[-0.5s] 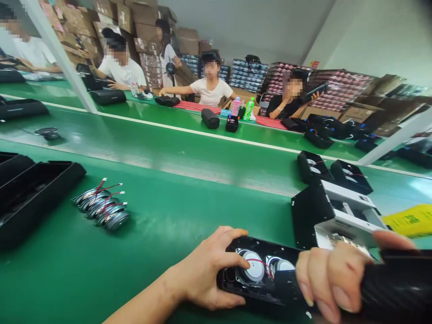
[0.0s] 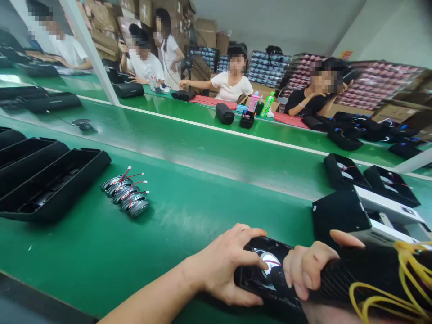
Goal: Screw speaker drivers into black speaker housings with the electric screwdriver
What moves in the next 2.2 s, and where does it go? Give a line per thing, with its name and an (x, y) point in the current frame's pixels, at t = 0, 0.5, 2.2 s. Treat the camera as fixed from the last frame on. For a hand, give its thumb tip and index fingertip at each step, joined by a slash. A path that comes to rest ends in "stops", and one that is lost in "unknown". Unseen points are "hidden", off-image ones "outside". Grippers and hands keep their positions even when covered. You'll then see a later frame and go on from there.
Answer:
black speaker housing: (280, 274) (277, 276) (225, 165)
left hand: (263, 317)/(266, 272) (264, 318)/(266, 275) (221, 185)/(211, 173)
right hand: outside/(337, 237) (349, 300)/(316, 243) unknown

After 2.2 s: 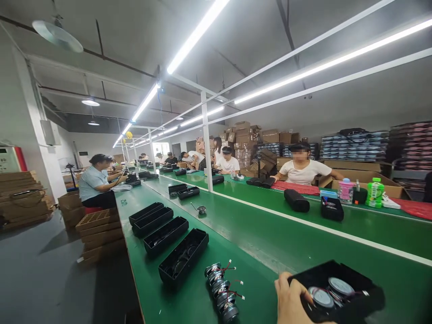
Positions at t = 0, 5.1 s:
black speaker housing: (334, 292) outside

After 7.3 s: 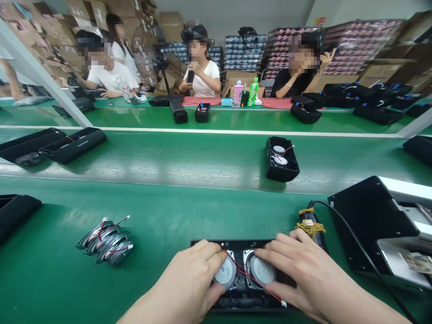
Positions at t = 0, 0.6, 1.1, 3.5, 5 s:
black speaker housing: (238, 274) (238, 274) (238, 274) (242, 270) (288, 294)
round silver speaker driver: (260, 268) (259, 269) (260, 268) (256, 266) (304, 295)
left hand: (218, 286)/(229, 258) (215, 285)/(228, 259) (219, 281)/(229, 259) (248, 270)/(258, 252) outside/(307, 288)

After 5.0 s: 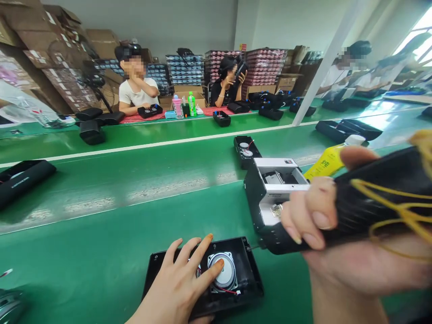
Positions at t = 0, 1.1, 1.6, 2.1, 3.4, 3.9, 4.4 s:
black electric screwdriver with yellow cord: hidden (270, 209) (263, 210) hidden outside (411, 173) (301, 225)
black speaker housing: (204, 276) (202, 280) (201, 278) (197, 281) (211, 270) (213, 270) (224, 276)
round silver speaker driver: (222, 271) (222, 272) (221, 272) (220, 272) (231, 271) stops
left hand: (216, 315)/(221, 264) (208, 305)/(223, 265) (204, 303)/(223, 264) (202, 295)/(219, 264) (214, 293)/(226, 267) (213, 292)/(226, 267) (208, 314)/(229, 271)

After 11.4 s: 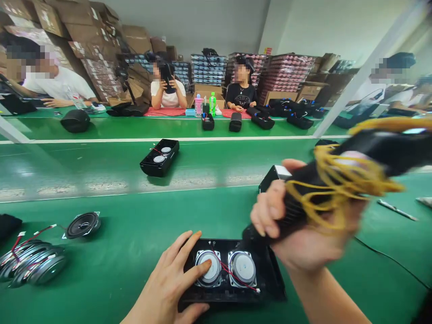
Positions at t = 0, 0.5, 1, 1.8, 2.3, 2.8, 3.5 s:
black electric screwdriver with yellow cord: (321, 184) (244, 199) (240, 200) (239, 199) (238, 203) (230, 212) outside
left hand: (194, 293)/(207, 266) (197, 292)/(210, 264) (198, 294)/(210, 265) (199, 293)/(210, 265) (198, 292)/(209, 264) (197, 291)/(213, 263) (206, 291)/(213, 270)
right hand: (386, 190)/(291, 166) (263, 197)/(227, 182) (253, 197)/(223, 184) (252, 196)/(222, 184) (251, 211)/(218, 199) (240, 220)/(210, 206) outside/(394, 183)

